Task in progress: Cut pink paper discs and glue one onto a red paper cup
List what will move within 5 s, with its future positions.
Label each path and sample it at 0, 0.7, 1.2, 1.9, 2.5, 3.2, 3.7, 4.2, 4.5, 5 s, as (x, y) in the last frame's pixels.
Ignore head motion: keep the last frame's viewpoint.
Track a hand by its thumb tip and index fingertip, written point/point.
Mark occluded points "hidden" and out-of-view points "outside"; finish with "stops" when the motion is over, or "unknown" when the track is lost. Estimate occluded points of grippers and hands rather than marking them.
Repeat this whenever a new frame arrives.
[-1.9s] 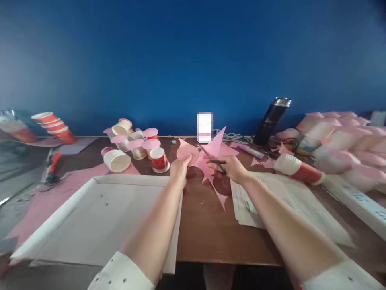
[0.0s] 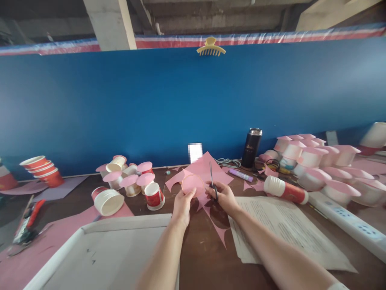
black-handled scissors: (213, 182) (209, 186) (212, 186) (208, 150) (205, 181) (200, 186) (200, 186) (199, 185) stops
pink paper disc: (192, 184) (189, 183) (187, 184) (188, 184) (181, 180) (182, 174) (183, 174) (185, 175) stops
left hand: (197, 187)/(195, 187) (193, 188)/(189, 188) (191, 190)/(188, 191) (191, 189)/(188, 191) (185, 182)/(182, 183) (184, 176)/(183, 179) (185, 176)/(183, 178) (186, 175)/(185, 178) stops
right hand: (207, 188)/(206, 183) (204, 192)/(202, 187) (207, 185)/(205, 186) (201, 155)/(203, 153) (200, 183)/(198, 179) (195, 188)/(193, 183) (196, 189)/(193, 185) (196, 188)/(193, 183) stops

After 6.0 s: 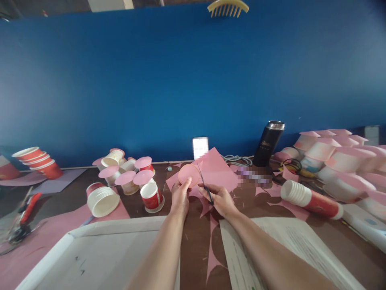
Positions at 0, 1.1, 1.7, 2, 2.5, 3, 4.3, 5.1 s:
right hand: (201, 190)/(198, 185) (200, 191)/(198, 187) (200, 191)/(198, 187) (201, 191)/(198, 187) (201, 191)/(198, 189) (200, 192)/(197, 190) (199, 194)/(197, 193) (200, 194)/(198, 196)

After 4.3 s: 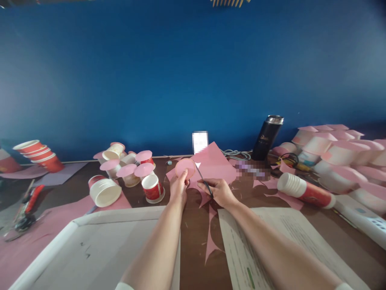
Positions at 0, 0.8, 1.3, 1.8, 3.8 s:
right hand: (199, 185)/(197, 184) (199, 184)/(197, 187) (203, 178)/(201, 178) (203, 179)/(200, 179) (199, 184)/(194, 183)

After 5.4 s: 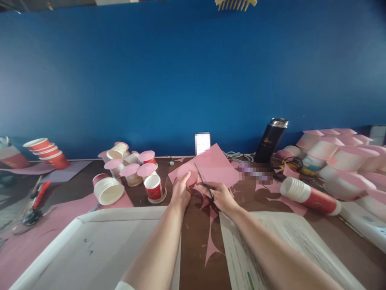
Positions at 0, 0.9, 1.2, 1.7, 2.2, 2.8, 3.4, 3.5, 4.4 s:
right hand: (199, 185)/(198, 190) (203, 182)/(199, 186) stops

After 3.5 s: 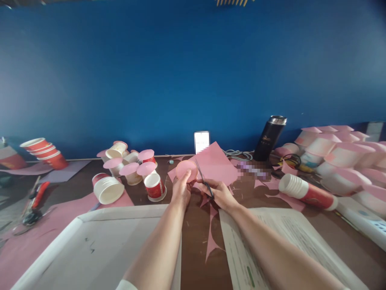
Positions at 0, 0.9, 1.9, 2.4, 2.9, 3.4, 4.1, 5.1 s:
right hand: (200, 186)/(197, 182) (200, 184)/(197, 182) (199, 184)/(197, 183) (203, 179)/(201, 178) (204, 179)/(201, 178) (203, 181)/(199, 179) (200, 183)/(197, 181) (200, 183)/(198, 180)

